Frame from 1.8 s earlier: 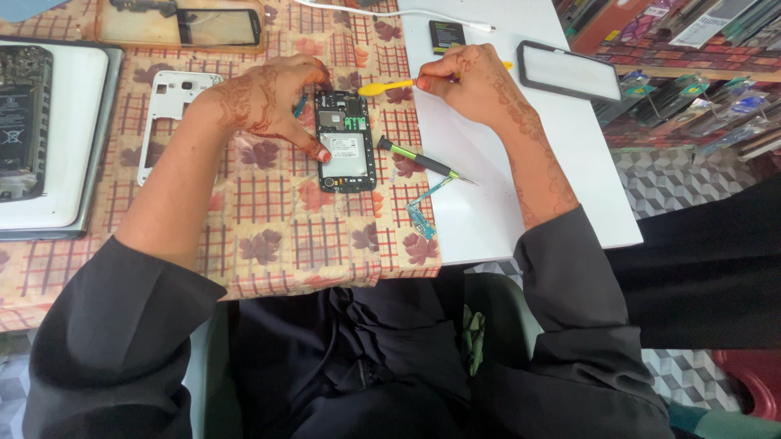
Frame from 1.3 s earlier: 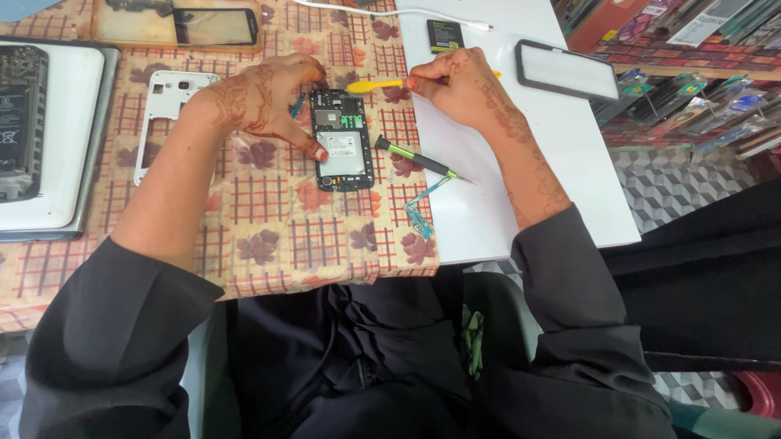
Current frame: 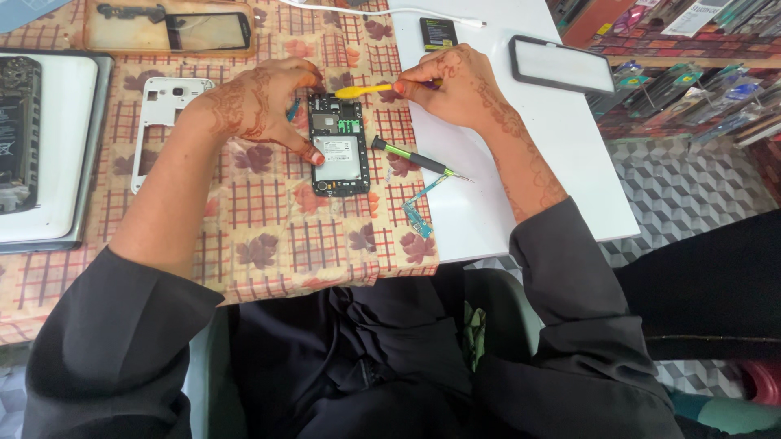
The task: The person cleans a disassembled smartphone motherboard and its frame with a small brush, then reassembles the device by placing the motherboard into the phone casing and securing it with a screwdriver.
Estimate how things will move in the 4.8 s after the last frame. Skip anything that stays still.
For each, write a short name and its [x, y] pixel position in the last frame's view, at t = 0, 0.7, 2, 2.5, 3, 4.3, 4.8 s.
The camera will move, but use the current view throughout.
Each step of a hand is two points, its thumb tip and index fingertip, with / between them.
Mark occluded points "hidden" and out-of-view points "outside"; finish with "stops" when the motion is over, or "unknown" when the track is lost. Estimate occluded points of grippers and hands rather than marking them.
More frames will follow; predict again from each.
yellow and purple toothbrush: [409, 85] [393, 82] [392, 84] [393, 101] [414, 80] [431, 60] [432, 95]
black opened phone chassis: [338, 145] [337, 144] [335, 144] [334, 144] [334, 144] [337, 142] [341, 126]
left hand: [311, 164]/[316, 91] [309, 163]/[313, 83] [307, 163]/[312, 85] [308, 164]/[311, 83] [307, 164]/[312, 86] [311, 164]/[313, 86] [322, 147]/[334, 90]
right hand: [399, 88]/[398, 80] [382, 86]/[386, 77] [384, 92]/[386, 80] [390, 108]/[389, 95] [405, 85]/[408, 78] [419, 89]/[426, 61] [430, 102]/[423, 89]

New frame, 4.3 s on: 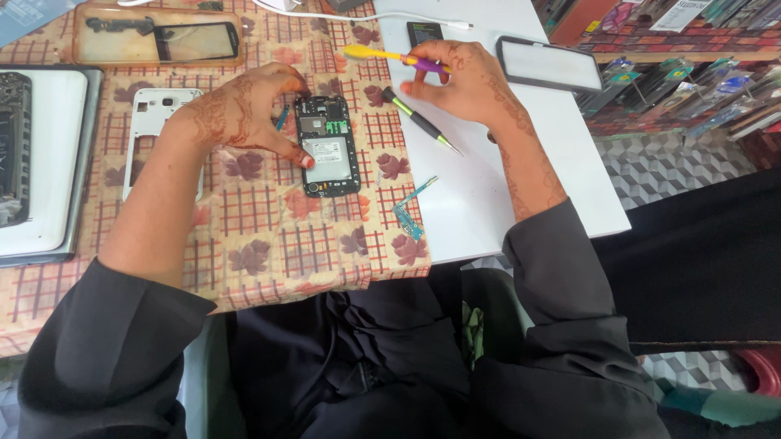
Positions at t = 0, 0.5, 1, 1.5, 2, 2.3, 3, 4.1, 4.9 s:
yellow and purple toothbrush: [417, 62] [419, 97] [414, 93] [412, 108] [410, 133] [377, 142] [392, 133] [417, 130] [372, 135]
black opened phone chassis: [327, 146] [331, 130] stops
left hand: [302, 168]/[301, 91] [312, 151]/[322, 95] [310, 153]/[317, 103] [308, 153]/[316, 103] [311, 154]/[317, 99] [311, 153]/[315, 104] [311, 153]/[316, 108] [312, 152]/[314, 104] [309, 152]/[311, 103]
right hand: [407, 91]/[413, 63] [418, 104]/[410, 91] [415, 99]/[408, 87] [411, 112]/[405, 99] [413, 142]/[403, 129] [384, 149]/[372, 133] [400, 138]/[392, 129] [420, 136]/[415, 128] [376, 143]/[368, 130]

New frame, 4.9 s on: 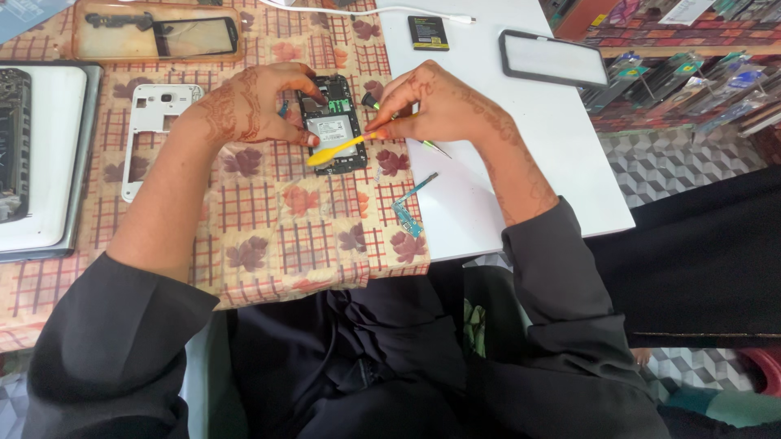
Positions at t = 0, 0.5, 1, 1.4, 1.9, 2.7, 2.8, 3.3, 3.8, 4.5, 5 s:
yellow and purple toothbrush: [375, 133] [431, 117] [450, 39] [445, 38] [443, 39] [434, 50] [432, 51] [410, 105] [390, 109] [368, 117] [379, 118]
black opened phone chassis: [332, 124] [334, 128] [333, 127] [333, 127] [333, 127] [329, 95] [328, 85] [326, 77] stops
small blue L-shaped flex board: [400, 204] [400, 204] [410, 207] [417, 209] [418, 195] [349, 148] [348, 131] [346, 135] stops
left hand: [312, 150]/[314, 101] [316, 150]/[318, 101] [407, 229]/[416, 190] [408, 230]/[421, 196] [404, 211]/[428, 194] [332, 154]/[348, 135] [334, 139]/[340, 121] [314, 137]/[315, 116] [302, 134]/[315, 119] [312, 126]/[336, 115] [296, 128]/[326, 124]
right hand: [379, 141]/[371, 128] [437, 121]/[433, 112] [448, 39]/[449, 31] [445, 39]/[444, 31] [441, 40]/[442, 33] [434, 53]/[435, 45] [431, 54]/[431, 47] [408, 113]/[406, 101] [389, 117]/[383, 105] [370, 128]/[359, 115] [380, 131]/[375, 117]

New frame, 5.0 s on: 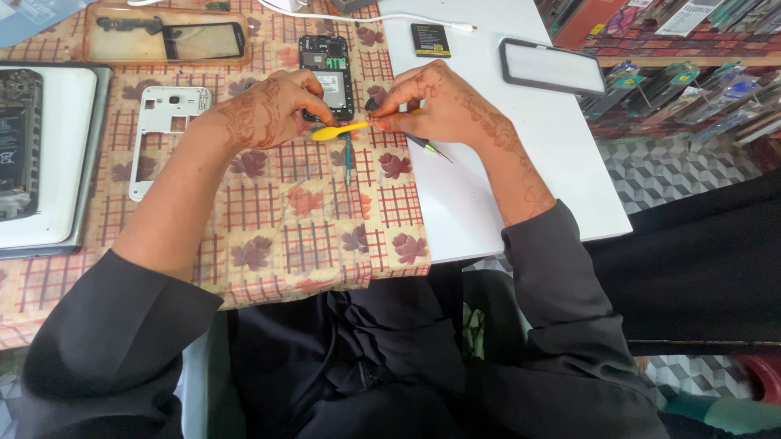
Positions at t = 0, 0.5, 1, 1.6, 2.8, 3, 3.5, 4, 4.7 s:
yellow and purple toothbrush: [381, 119] [414, 117] [415, 166] [438, 80] [388, 134] [392, 121] [392, 130] [394, 118] [380, 119]
small blue L-shaped flex board: [347, 138] [349, 138] [347, 141] [351, 120] [332, 168] stops
left hand: [298, 128]/[328, 125] [312, 146]/[328, 130] [328, 148]/[336, 129] [335, 123]/[339, 108] [319, 180]/[322, 133] [319, 179]/[320, 135] [318, 178]/[319, 134] [316, 176]/[317, 132] [317, 172]/[314, 128]
right hand: [381, 132]/[376, 118] [413, 125]/[411, 112] [420, 172]/[417, 163] [438, 82]/[433, 76] [390, 144]/[387, 132] [391, 130]/[389, 117] [395, 140]/[393, 127] [395, 128]/[395, 115] [381, 129]/[376, 117]

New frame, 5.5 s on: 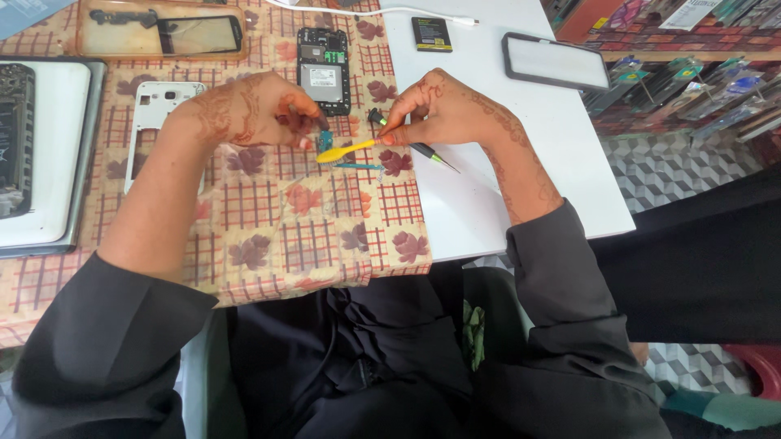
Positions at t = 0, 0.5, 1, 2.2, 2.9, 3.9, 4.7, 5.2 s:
yellow and purple toothbrush: [383, 139] [419, 140] [433, 66] [421, 90] stops
black opened phone chassis: [323, 72] [323, 72] [323, 72] [334, 122] [342, 149] stops
small blue L-shaped flex board: [327, 163] [325, 164] [337, 160] [322, 141] [328, 106] [373, 105] [373, 181] [364, 187]
left hand: [313, 153]/[317, 126] [313, 148]/[314, 127] [321, 143]/[323, 122] [342, 178]/[337, 155] [336, 82]/[347, 75] [333, 81]/[340, 85] [329, 171]/[320, 169] [329, 189]/[317, 172]
right hand: [388, 145]/[385, 137] [421, 147]/[420, 140] [441, 74]/[432, 63] [407, 82]/[414, 78] [406, 62]/[408, 57] [389, 84]/[393, 41] [380, 150]/[377, 121] [368, 156]/[370, 130]

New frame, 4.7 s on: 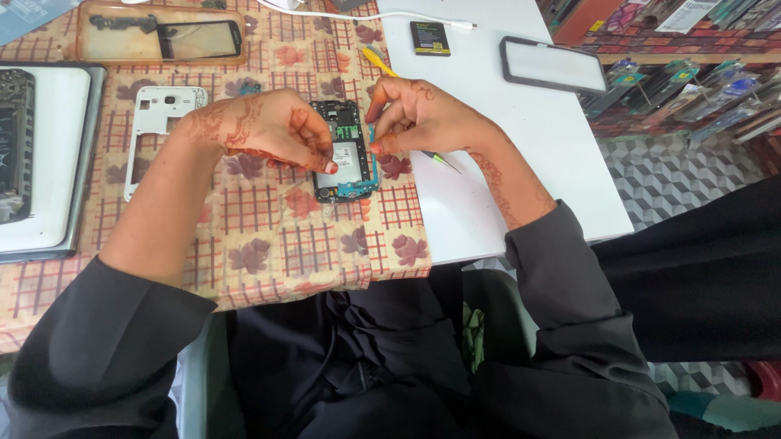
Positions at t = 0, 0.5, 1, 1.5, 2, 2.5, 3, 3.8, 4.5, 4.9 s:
blue motherboard with metal shields: [254, 102] [254, 102] [254, 102] [254, 102] [254, 102] [254, 102] [254, 102] [259, 109] [260, 107] [278, 80]
left hand: [327, 174]/[318, 171] [327, 191]/[315, 175] [327, 193]/[316, 175] [326, 200]/[311, 175] [328, 196]/[315, 172] [327, 205]/[308, 174] [337, 191]/[316, 175] [269, 115]/[236, 66] [275, 121]/[242, 72] [289, 73]/[264, 49]
right hand: [378, 152]/[375, 123] [366, 158]/[368, 132] [366, 165]/[359, 138] [365, 166]/[359, 139] [367, 167]/[361, 141] [373, 203]/[368, 163] [363, 193]/[366, 162] [363, 192]/[386, 167] [363, 196]/[387, 170] [355, 126]/[373, 105]

